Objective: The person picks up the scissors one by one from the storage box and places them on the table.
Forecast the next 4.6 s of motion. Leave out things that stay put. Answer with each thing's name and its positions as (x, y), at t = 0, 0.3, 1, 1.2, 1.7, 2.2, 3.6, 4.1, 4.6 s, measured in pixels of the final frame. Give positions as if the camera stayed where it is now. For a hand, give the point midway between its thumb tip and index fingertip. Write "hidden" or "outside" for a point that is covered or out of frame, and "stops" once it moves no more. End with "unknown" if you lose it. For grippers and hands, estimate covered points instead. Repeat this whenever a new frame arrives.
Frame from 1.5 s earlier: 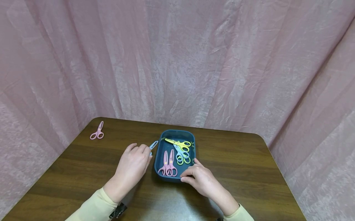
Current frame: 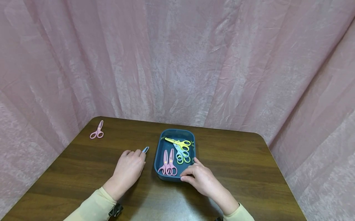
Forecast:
light blue scissors: (143, 153) (143, 154) (143, 156) (143, 156) (143, 156) (143, 156) (141, 156) (139, 154) (135, 149)
left hand: (142, 159) (141, 162) (140, 167) (140, 167) (140, 166) (144, 169) (144, 172) (143, 169) (140, 163)

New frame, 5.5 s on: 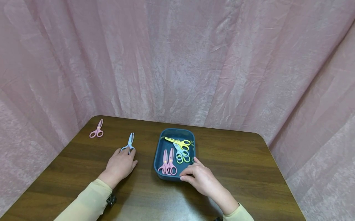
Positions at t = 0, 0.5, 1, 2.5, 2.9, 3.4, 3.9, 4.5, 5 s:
light blue scissors: (130, 144) (130, 143) (124, 138) (111, 129) stops
left hand: (135, 156) (134, 156) (128, 150) (118, 138) (117, 138) (116, 138) (116, 138) (116, 138) (120, 136)

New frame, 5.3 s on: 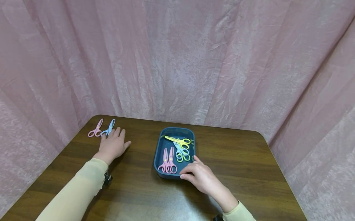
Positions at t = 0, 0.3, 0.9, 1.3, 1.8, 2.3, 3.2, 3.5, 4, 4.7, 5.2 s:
left hand: (126, 135) (132, 136) (140, 139) (144, 143) (151, 147) (159, 152) (166, 159) (168, 161) (169, 163) (170, 163) (171, 165)

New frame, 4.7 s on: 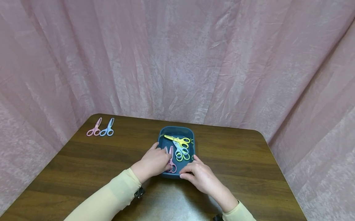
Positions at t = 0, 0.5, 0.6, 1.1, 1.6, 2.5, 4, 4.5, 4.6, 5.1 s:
pink scissors: (166, 157) (168, 157) (167, 157) (168, 157) (168, 157) (169, 154) (164, 148) (156, 147) (154, 146) (147, 145)
left hand: (170, 163) (170, 165) (170, 165) (172, 166) (173, 166) (171, 164) (165, 157) (157, 155) (155, 154) (147, 153)

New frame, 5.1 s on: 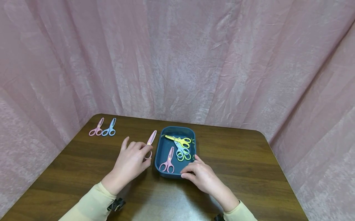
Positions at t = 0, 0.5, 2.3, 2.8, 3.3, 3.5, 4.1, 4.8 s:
pink scissors: (149, 144) (143, 147) (134, 154) stops
left hand: (149, 153) (143, 156) (135, 162) (135, 163) (137, 166) (138, 168) (138, 173) (138, 171)

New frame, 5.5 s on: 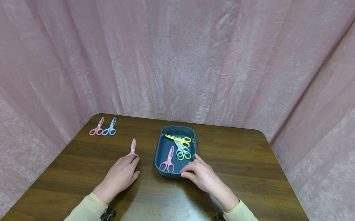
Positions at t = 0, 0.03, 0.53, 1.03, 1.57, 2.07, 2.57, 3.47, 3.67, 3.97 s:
pink scissors: (133, 151) (133, 150) (130, 144) (127, 139) (125, 135) (124, 131) (123, 129) stops
left hand: (137, 165) (137, 165) (135, 157) (133, 151) (131, 145) (128, 142) (127, 139) (127, 138) stops

